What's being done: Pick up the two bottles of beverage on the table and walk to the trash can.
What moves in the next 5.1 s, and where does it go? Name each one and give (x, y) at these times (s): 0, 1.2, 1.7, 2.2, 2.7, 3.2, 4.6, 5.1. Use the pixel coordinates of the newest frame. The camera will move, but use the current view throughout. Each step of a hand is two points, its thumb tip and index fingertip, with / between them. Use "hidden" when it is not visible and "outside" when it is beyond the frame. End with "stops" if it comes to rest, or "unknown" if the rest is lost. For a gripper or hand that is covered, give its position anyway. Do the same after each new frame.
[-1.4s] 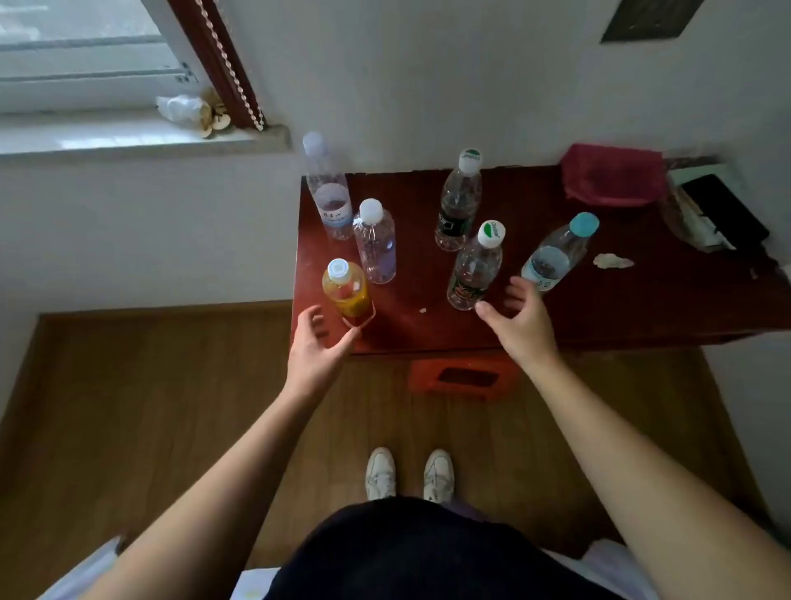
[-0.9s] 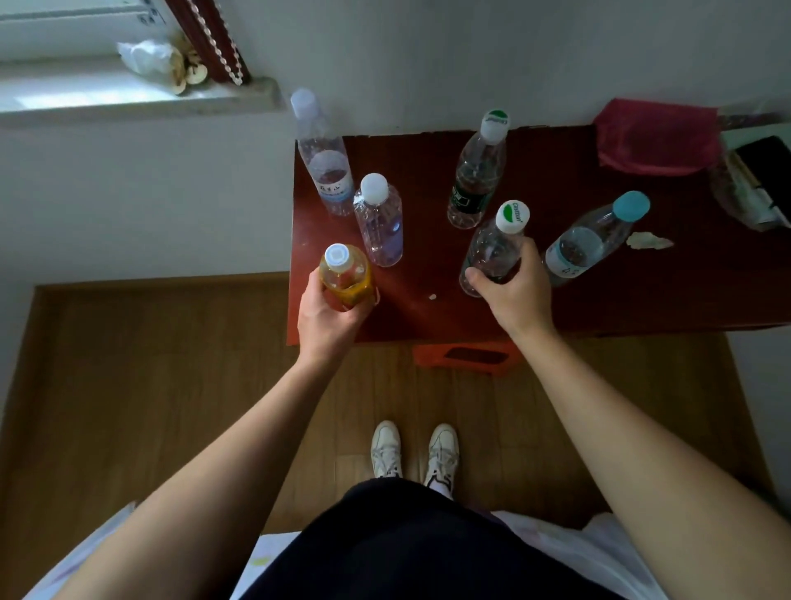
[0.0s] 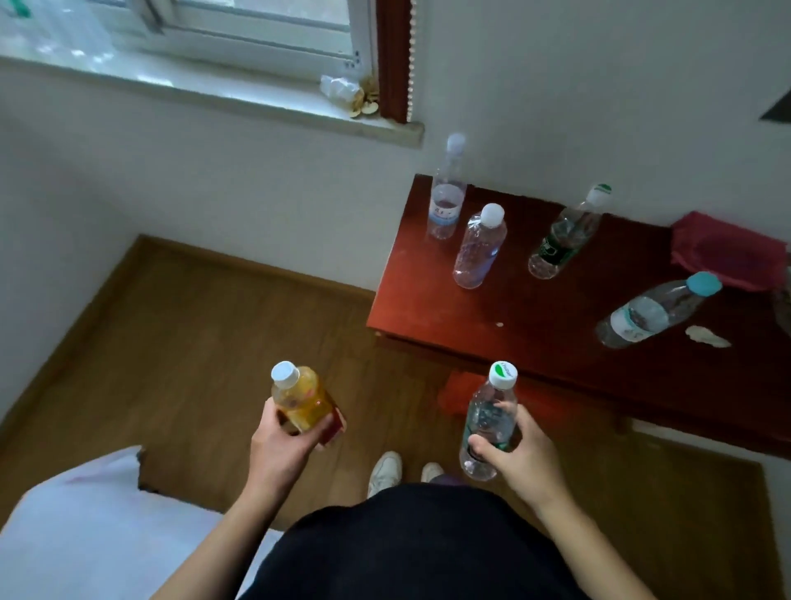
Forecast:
amber drink bottle with red label: (308, 405) outside outside outside outside outside hidden hidden
green-label bottle with white and green cap: (489, 424) (145, 346) outside outside outside outside hidden hidden
left hand: (334, 417)/(307, 397) outside outside outside outside outside unknown
right hand: (468, 443)/(484, 412) (154, 369)/(151, 344) outside outside outside outside unknown

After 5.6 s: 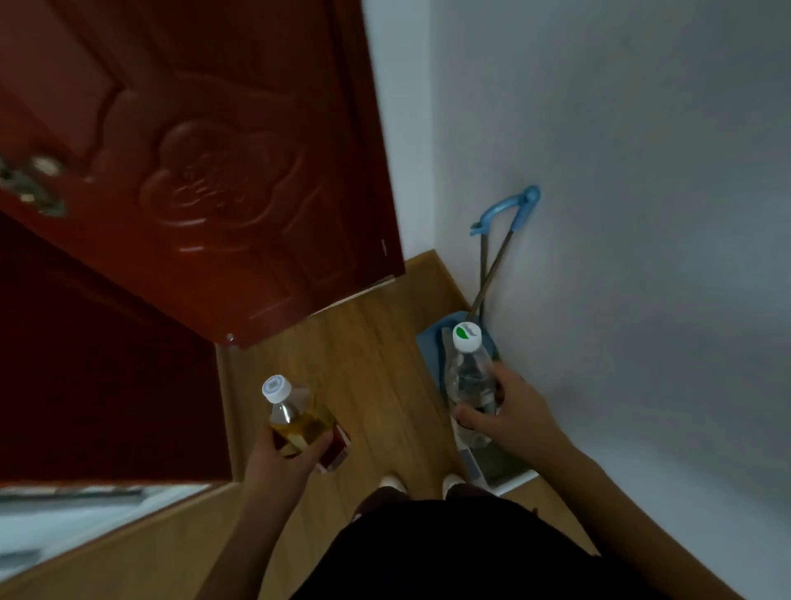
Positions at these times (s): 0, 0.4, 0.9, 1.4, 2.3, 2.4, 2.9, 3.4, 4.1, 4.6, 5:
amber drink bottle with red label: (305, 423) (363, 313) (417, 350) (431, 380) (506, 417) (511, 421) (514, 446) (508, 433) hidden hidden hidden
green-label bottle with white and green cap: (471, 387) (527, 450) (531, 595) (507, 567) (492, 505) (497, 510) (497, 511) (522, 476) (499, 456) (496, 436) (496, 436)
left hand: (331, 437)/(299, 418) (371, 350)/(368, 317) (413, 378)/(422, 344) (420, 404)/(423, 371) (490, 435)/(498, 418) (495, 440)/(508, 418) (501, 461)/(507, 446) (475, 405)/(471, 406) (443, 389)/(438, 388) (454, 392)/(447, 392) (451, 414)/(446, 417)
right hand: (457, 411)/(471, 377) (491, 437)/(526, 427) (498, 567)/(534, 587) (488, 544)/(521, 553) (488, 479)/(504, 489) (495, 483)/(510, 494) (496, 488)/(510, 497) (508, 455)/(531, 463) (487, 438)/(511, 446) (485, 471)/(482, 472) (462, 552)/(458, 550)

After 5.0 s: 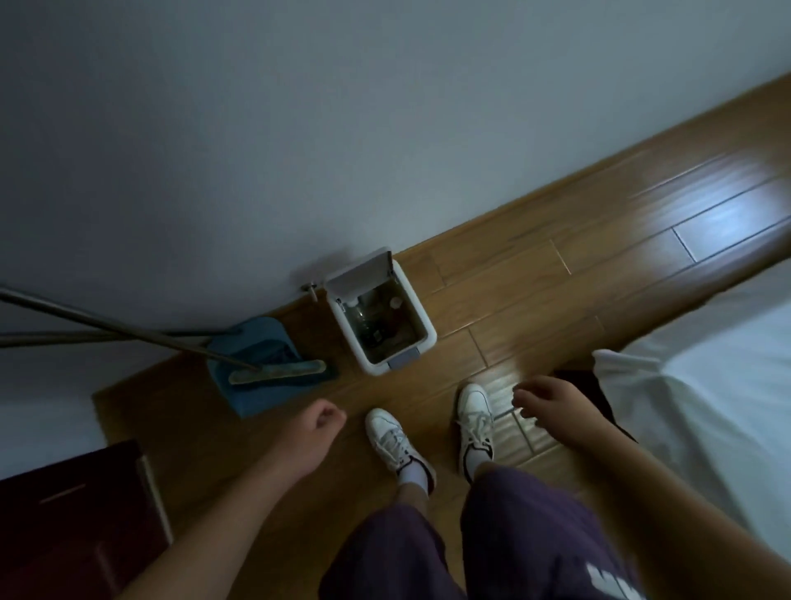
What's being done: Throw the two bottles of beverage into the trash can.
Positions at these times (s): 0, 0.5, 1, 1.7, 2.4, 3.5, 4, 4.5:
left hand: (345, 407)/(349, 412) (491, 428)/(488, 436) (550, 229)/(539, 248) outside outside outside outside outside
right hand: (513, 395)/(511, 399) (755, 497)/(739, 485) outside outside outside outside outside outside

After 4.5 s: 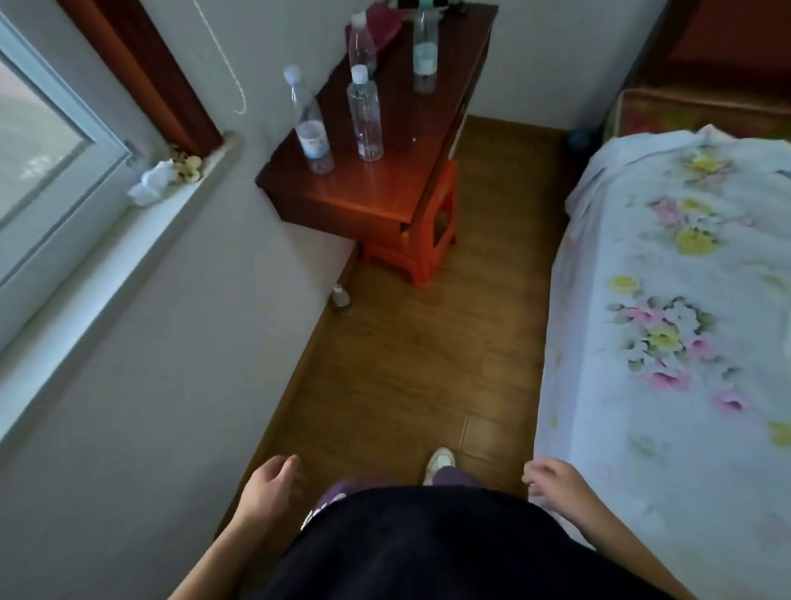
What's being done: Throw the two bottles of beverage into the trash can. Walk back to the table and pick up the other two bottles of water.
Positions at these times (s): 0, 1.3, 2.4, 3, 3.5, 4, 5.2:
clear bluish bottle with white cap: (365, 116) (365, 116) (366, 110) (415, 162) (566, 303) (589, 369) outside
water bottle with turquoise cap: (425, 49) (425, 49) (424, 47) (400, 78) (439, 188) (426, 270) outside
left hand: (295, 460)/(303, 479) (469, 181)/(474, 188) (384, 103)/(357, 112) (414, 147)/(404, 164) (554, 288)/(561, 316) (570, 354)/(586, 393) outside
right hand: (528, 471)/(522, 478) (614, 201)/(613, 208) (426, 41)/(422, 29) (414, 65)/(397, 62) (463, 174)/(430, 183) (450, 265)/(419, 274) outside

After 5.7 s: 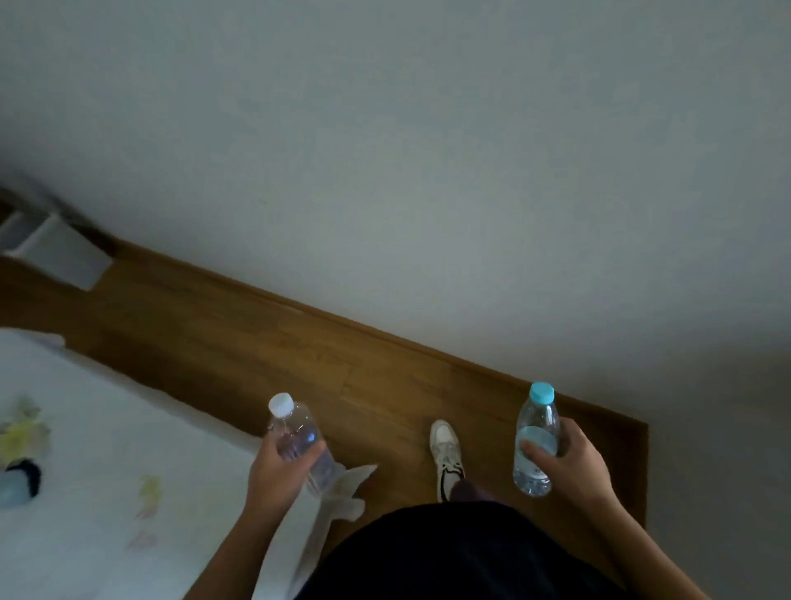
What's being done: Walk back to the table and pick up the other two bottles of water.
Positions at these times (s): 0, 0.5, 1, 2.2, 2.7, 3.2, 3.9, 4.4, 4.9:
clear bluish bottle with white cap: (302, 445) (224, 495) (113, 433) outside outside outside outside outside outside
water bottle with turquoise cap: (536, 442) (350, 304) (265, 264) (40, 198) (2, 175) outside outside outside outside
left hand: (322, 445)/(302, 430) (225, 450)/(207, 481) (92, 387)/(92, 413) outside outside outside outside outside outside
right hand: (520, 446)/(546, 422) (331, 303)/(338, 282) (235, 263)/(246, 247) outside/(7, 184) outside outside outside outside outside

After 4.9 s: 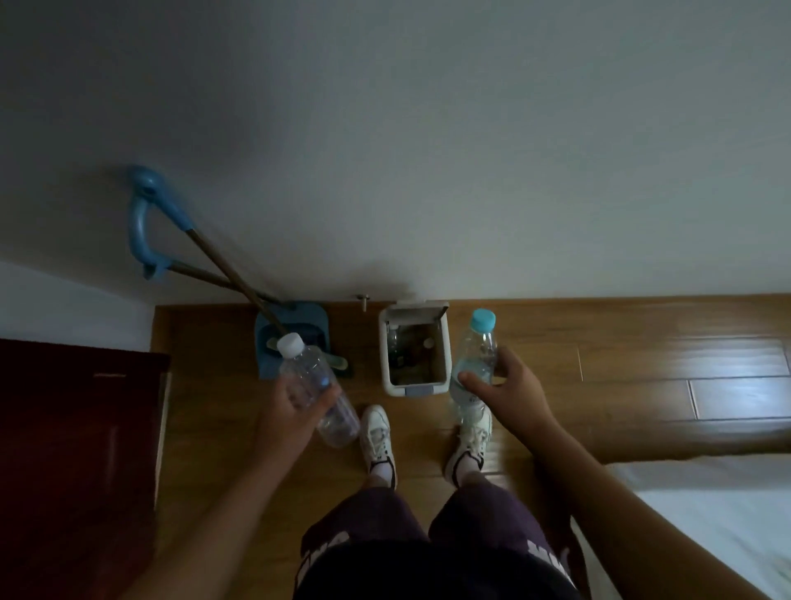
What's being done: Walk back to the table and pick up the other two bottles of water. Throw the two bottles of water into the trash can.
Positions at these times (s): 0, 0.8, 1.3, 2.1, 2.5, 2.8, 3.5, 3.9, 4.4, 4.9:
clear bluish bottle with white cap: (319, 391) (352, 393) (366, 373) (420, 366) (420, 366) (420, 366) hidden hidden hidden hidden
water bottle with turquoise cap: (473, 367) (426, 353) (414, 346) (414, 346) (414, 346) (414, 346) hidden hidden hidden hidden
left hand: (341, 390)/(310, 371) (367, 389)/(350, 374) (383, 369)/(364, 353) (384, 390)/(385, 392) (356, 409)/(358, 411) (391, 408)/(389, 412) (516, 370)/(512, 380) (630, 348)/(612, 355) (723, 298)/(715, 309) outside
right hand: (459, 376)/(477, 359) (418, 364)/(430, 348) (435, 376)/(435, 374) (452, 397)/(455, 393) (477, 410)/(479, 408) (540, 461)/(539, 455) (707, 574)/(695, 562) outside outside outside

